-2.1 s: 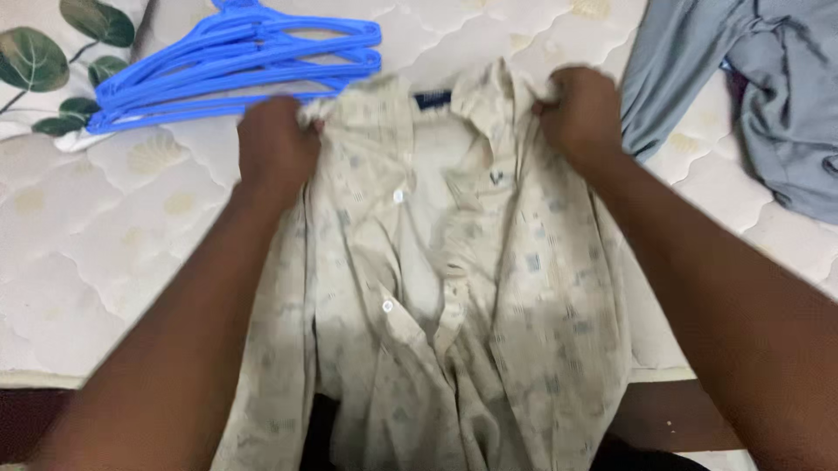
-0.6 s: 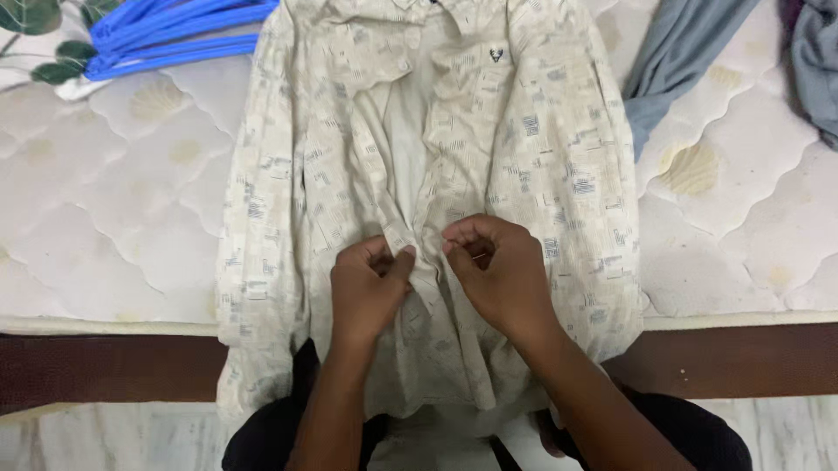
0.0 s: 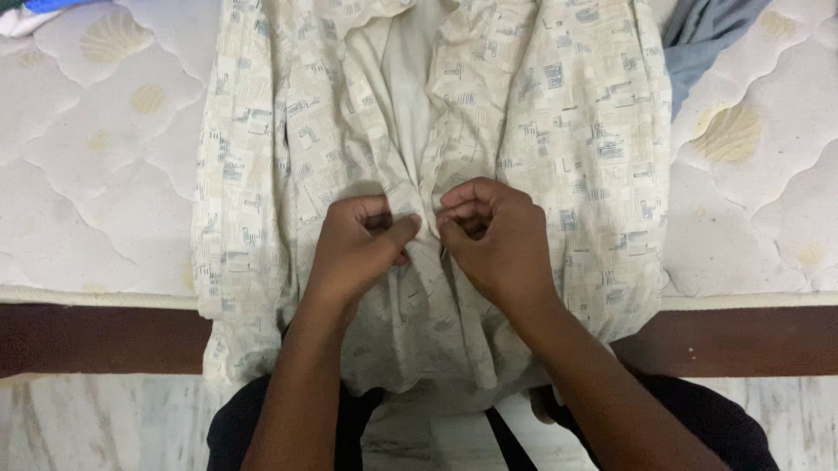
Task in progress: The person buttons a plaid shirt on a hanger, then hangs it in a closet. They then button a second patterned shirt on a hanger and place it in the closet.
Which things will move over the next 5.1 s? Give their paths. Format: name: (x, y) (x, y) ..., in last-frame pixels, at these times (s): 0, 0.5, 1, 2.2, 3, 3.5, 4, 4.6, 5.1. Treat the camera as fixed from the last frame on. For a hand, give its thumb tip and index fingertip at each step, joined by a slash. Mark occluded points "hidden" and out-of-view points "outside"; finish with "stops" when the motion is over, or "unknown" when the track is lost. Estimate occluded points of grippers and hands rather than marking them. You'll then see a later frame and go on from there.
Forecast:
cream patterned shirt: (432, 157) (425, 160) (424, 164) (428, 174) stops
left hand: (419, 218)/(414, 235) (420, 224)/(413, 243) (425, 226)/(420, 237) (424, 223)/(415, 241) (386, 209)/(393, 223) (391, 199)/(360, 188) (441, 240)/(422, 254) (443, 258)/(423, 249) (450, 263)/(431, 242)
right hand: (442, 224)/(447, 207) (429, 214)/(448, 189) (446, 216)/(466, 176) (443, 215)/(473, 183) (488, 194)/(497, 169) (485, 194)/(509, 163) (460, 241)/(473, 240) (459, 269)/(472, 252) (460, 264)/(475, 245)

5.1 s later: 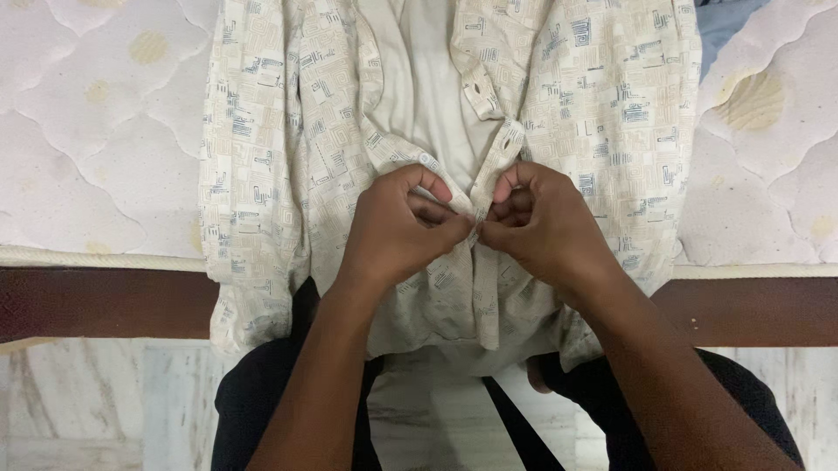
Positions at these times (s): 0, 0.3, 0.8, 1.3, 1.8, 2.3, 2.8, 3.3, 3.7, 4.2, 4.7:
cream patterned shirt: (449, 131) (449, 131) (450, 134) (449, 137) (450, 137) (441, 126) (447, 105) (442, 122) (448, 132) (463, 160) (466, 153)
left hand: (468, 226)/(448, 204) (465, 225)/(447, 201) (465, 226)/(450, 208) (464, 225)/(438, 215) (449, 218)/(431, 214) (379, 147)/(391, 142) (320, 161)/(312, 141) (206, 196)/(114, 188) (270, 232)/(257, 226) (256, 245)/(209, 211) outside
right hand: (477, 228)/(494, 208) (477, 225)/(496, 200) (485, 222)/(507, 187) (484, 223)/(511, 183) (491, 222)/(495, 192) (531, 168)/(511, 174) (601, 159)/(615, 147) (649, 171)/(656, 182) (642, 227)/(674, 172) (652, 250)/(694, 200) (483, 64)/(503, 28)

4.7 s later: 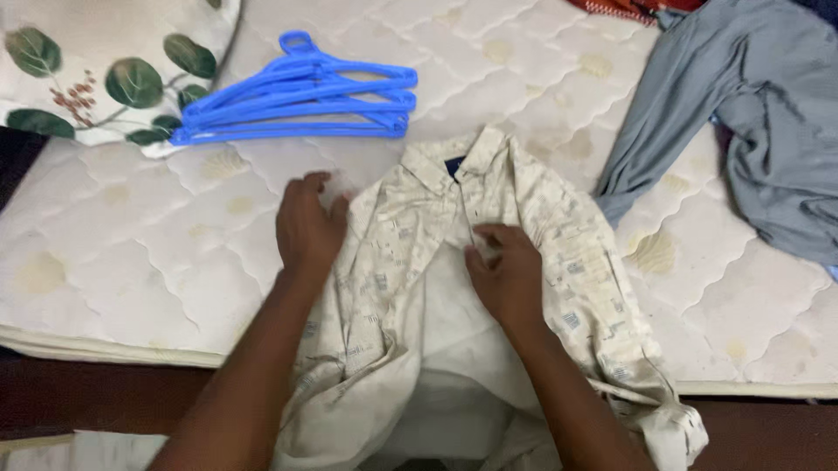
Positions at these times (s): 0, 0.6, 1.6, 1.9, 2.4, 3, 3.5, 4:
cream patterned shirt: (465, 307) (465, 307) (465, 307) (465, 307) (452, 259) (466, 270) (475, 281) (475, 284)
blue plastic hanger: (299, 79) (299, 79) (299, 79) (311, 64) outside (309, 166) (379, 202) (383, 205)
left hand: (344, 200)/(326, 176) (302, 146)/(294, 126) (311, 91)/(306, 60) (301, 86)/(305, 84) (296, 55)/(303, 36) (359, 196)/(359, 184) (422, 215)/(414, 204) (404, 205)/(423, 200)
right hand: (467, 249)/(478, 230) (465, 219)/(470, 200) (463, 212)/(469, 194) (463, 209)/(469, 193) (464, 213)/(472, 191) (538, 210)/(547, 175) (550, 199)/(521, 190) (512, 223)/(499, 235)

